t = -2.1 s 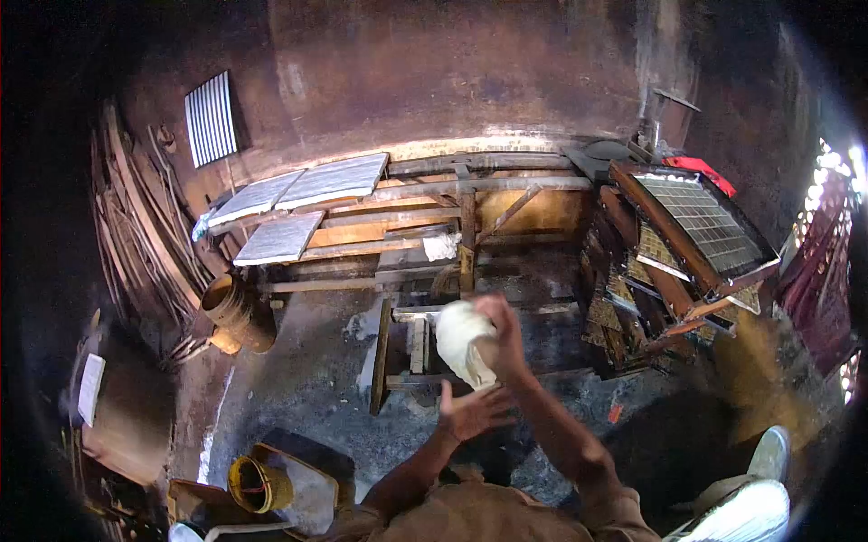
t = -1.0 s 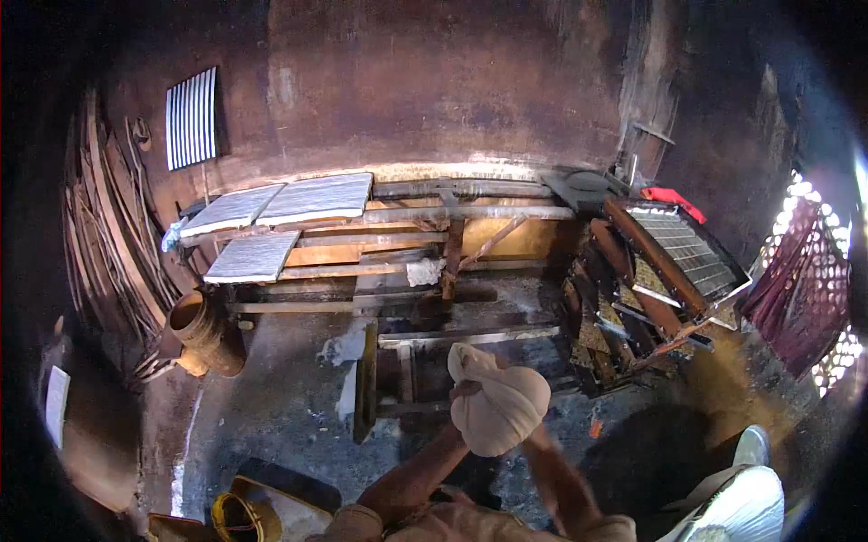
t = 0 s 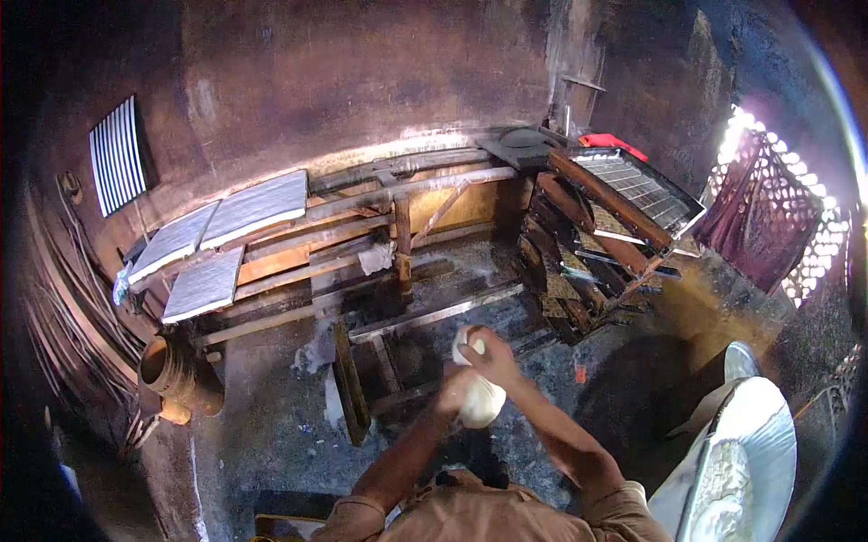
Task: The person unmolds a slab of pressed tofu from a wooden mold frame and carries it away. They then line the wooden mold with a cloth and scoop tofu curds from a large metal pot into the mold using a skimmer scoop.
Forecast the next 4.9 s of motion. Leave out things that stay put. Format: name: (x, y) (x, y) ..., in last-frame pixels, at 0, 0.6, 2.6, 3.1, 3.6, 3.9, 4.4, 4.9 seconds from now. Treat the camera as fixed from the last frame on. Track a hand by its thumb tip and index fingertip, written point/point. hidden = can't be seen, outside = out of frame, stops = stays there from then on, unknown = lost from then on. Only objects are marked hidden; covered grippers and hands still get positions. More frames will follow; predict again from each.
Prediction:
white cloth: (477, 386) (472, 333) (457, 330) (457, 330) (457, 330) (457, 330) (457, 330) (437, 322)
square wooden mold with grid base: (635, 194) (635, 194) (630, 204) (524, 275) (444, 327) (433, 334) stops
left hand: (482, 369)/(483, 358) (487, 333)/(465, 301) (556, 226)/(554, 221) (436, 302)/(432, 307) (386, 372)/(383, 373) (376, 380)/(374, 378) (384, 380)/(380, 382) (410, 371)/(405, 366)
right hand: (467, 352)/(474, 347) (506, 311)/(495, 305) (716, 291)/(700, 290) (620, 264)/(618, 255) (528, 321)/(534, 314) (506, 331)/(509, 328) (499, 341)/(504, 334) (448, 360)/(453, 353)

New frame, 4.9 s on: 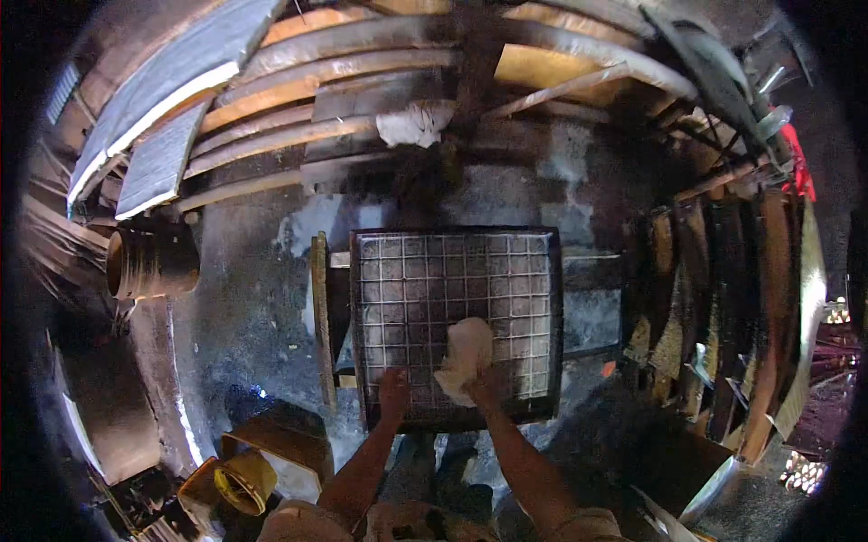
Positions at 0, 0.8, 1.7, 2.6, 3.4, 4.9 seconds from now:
white cloth: (465, 359) outside hidden hidden outside hidden
left hand: (400, 385)/(396, 368) outside unknown
right hand: (463, 380)/(476, 362) outside unknown

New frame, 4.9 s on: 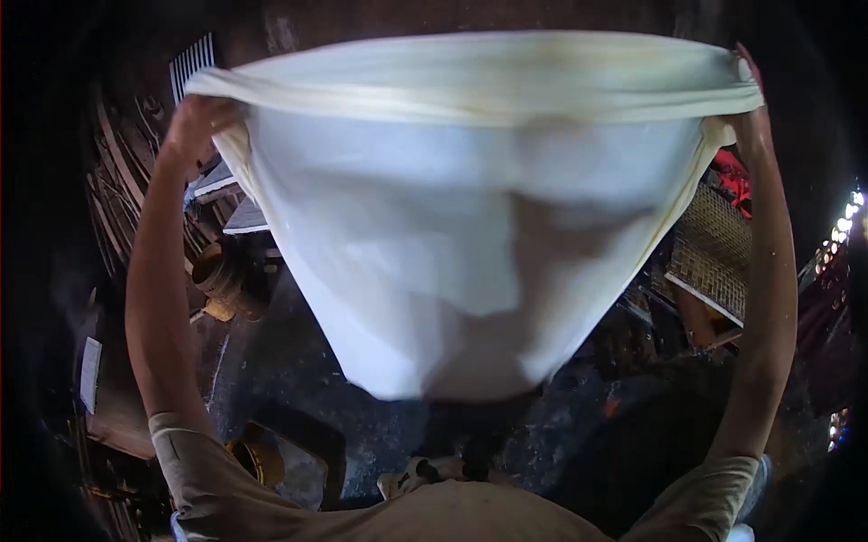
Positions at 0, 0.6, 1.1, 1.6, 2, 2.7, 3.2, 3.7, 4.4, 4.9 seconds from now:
white cloth: (461, 217) (468, 266) (467, 353) (466, 351) (461, 352) (455, 317) (462, 319) (474, 322) (459, 349) (417, 328)
left hand: (194, 87)/(219, 78) (280, 234)/(284, 222) (332, 396)/(333, 391) (341, 424)/(340, 419) (348, 426)/(345, 419) (391, 328)/(388, 318) (419, 326)/(398, 307) (421, 327)/(398, 307) (419, 323)/(396, 308) (366, 373)/(357, 368)
right hand: (745, 67)/(737, 52) (680, 236)/(672, 227) (631, 405)/(629, 400) (632, 441)/(629, 439) (614, 451)/(610, 454) (552, 359)/(552, 359) (539, 282)/(541, 277) (555, 260)/(555, 262) (543, 305)/(544, 309) (386, 264)/(386, 259)

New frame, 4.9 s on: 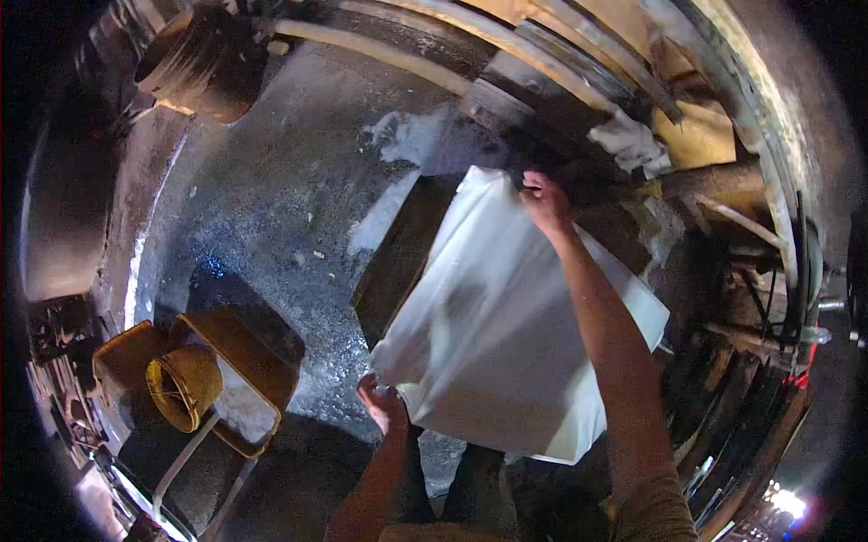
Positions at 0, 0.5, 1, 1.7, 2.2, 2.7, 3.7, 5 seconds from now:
white cloth: (502, 325) (502, 324) (528, 342) (556, 345) stops
left hand: (391, 389)/(377, 374) (381, 393)/(376, 385) (403, 411)/(401, 409) (361, 423)/(362, 417) (363, 436)/(368, 437) outside outside outside
right hand: (522, 192)/(524, 177) (492, 154)/(498, 158) (527, 192)/(526, 182) (479, 272)/(487, 250) (486, 512)/(490, 506) outside outside outside

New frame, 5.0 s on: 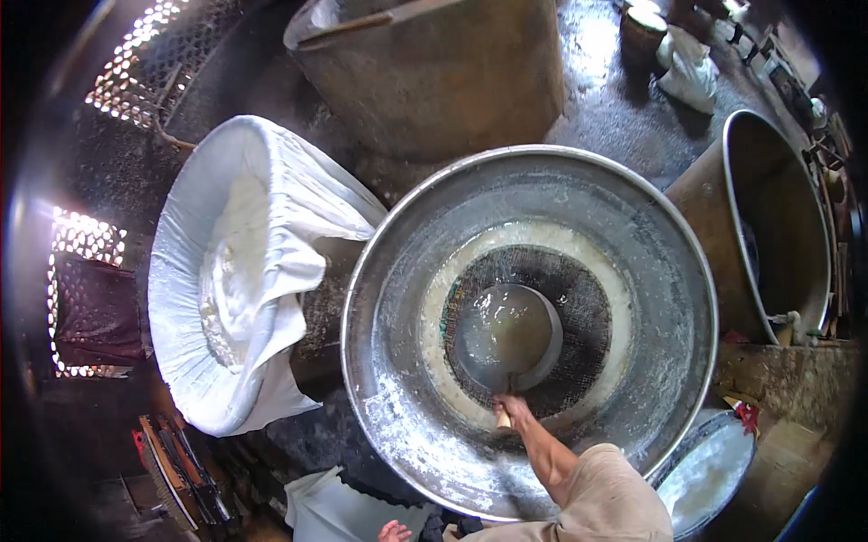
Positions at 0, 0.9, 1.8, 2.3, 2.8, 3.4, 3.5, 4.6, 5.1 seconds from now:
metal scoop with wooden handle: (507, 339) (341, 441) (535, 340) (443, 372) (309, 477) (384, 490) (386, 485) (376, 464) (376, 464)
left hand: (396, 525)/(396, 517) (395, 526)/(397, 526) (386, 513)/(386, 506) (389, 514)/(391, 507) outside (369, 528)/(371, 521) (365, 517)/(367, 510) (362, 449)/(368, 434) (354, 484)/(353, 470)
right hand: (496, 397)/(498, 400) (414, 500)/(428, 483) (536, 390)/(541, 394) (444, 457)/(452, 451) (375, 517)/(377, 506) (369, 480)/(368, 472) (373, 481)/(373, 476) (574, 393)/(577, 390) (574, 382)/(575, 372)

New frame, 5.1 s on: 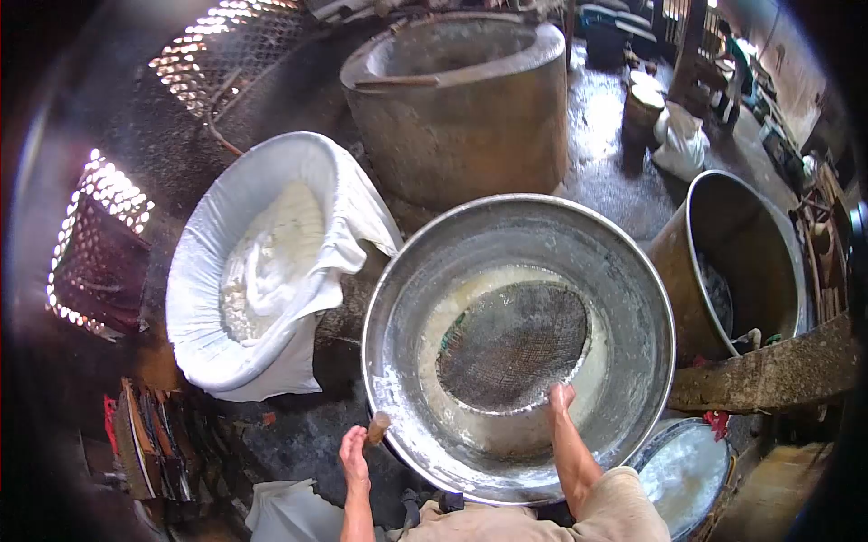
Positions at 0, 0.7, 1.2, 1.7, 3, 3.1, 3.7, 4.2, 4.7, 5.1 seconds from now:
metal scoop with wooden handle: (378, 427) (378, 427) (378, 427) (378, 427) (386, 417) (377, 424) (486, 360) (517, 362) (498, 415) (487, 407)
round woven mesh strainer: (513, 347) (508, 384) outside outside hidden hidden hidden hidden hidden hidden
left hand: (357, 437)/(357, 428) (330, 496)/(335, 489) (359, 493)/(364, 494) (372, 474)/(376, 474) outside outside (378, 452)/(383, 449) (383, 445)/(390, 444) stops
right hand: (552, 387)/(553, 380) (533, 447)/(538, 439) unknown

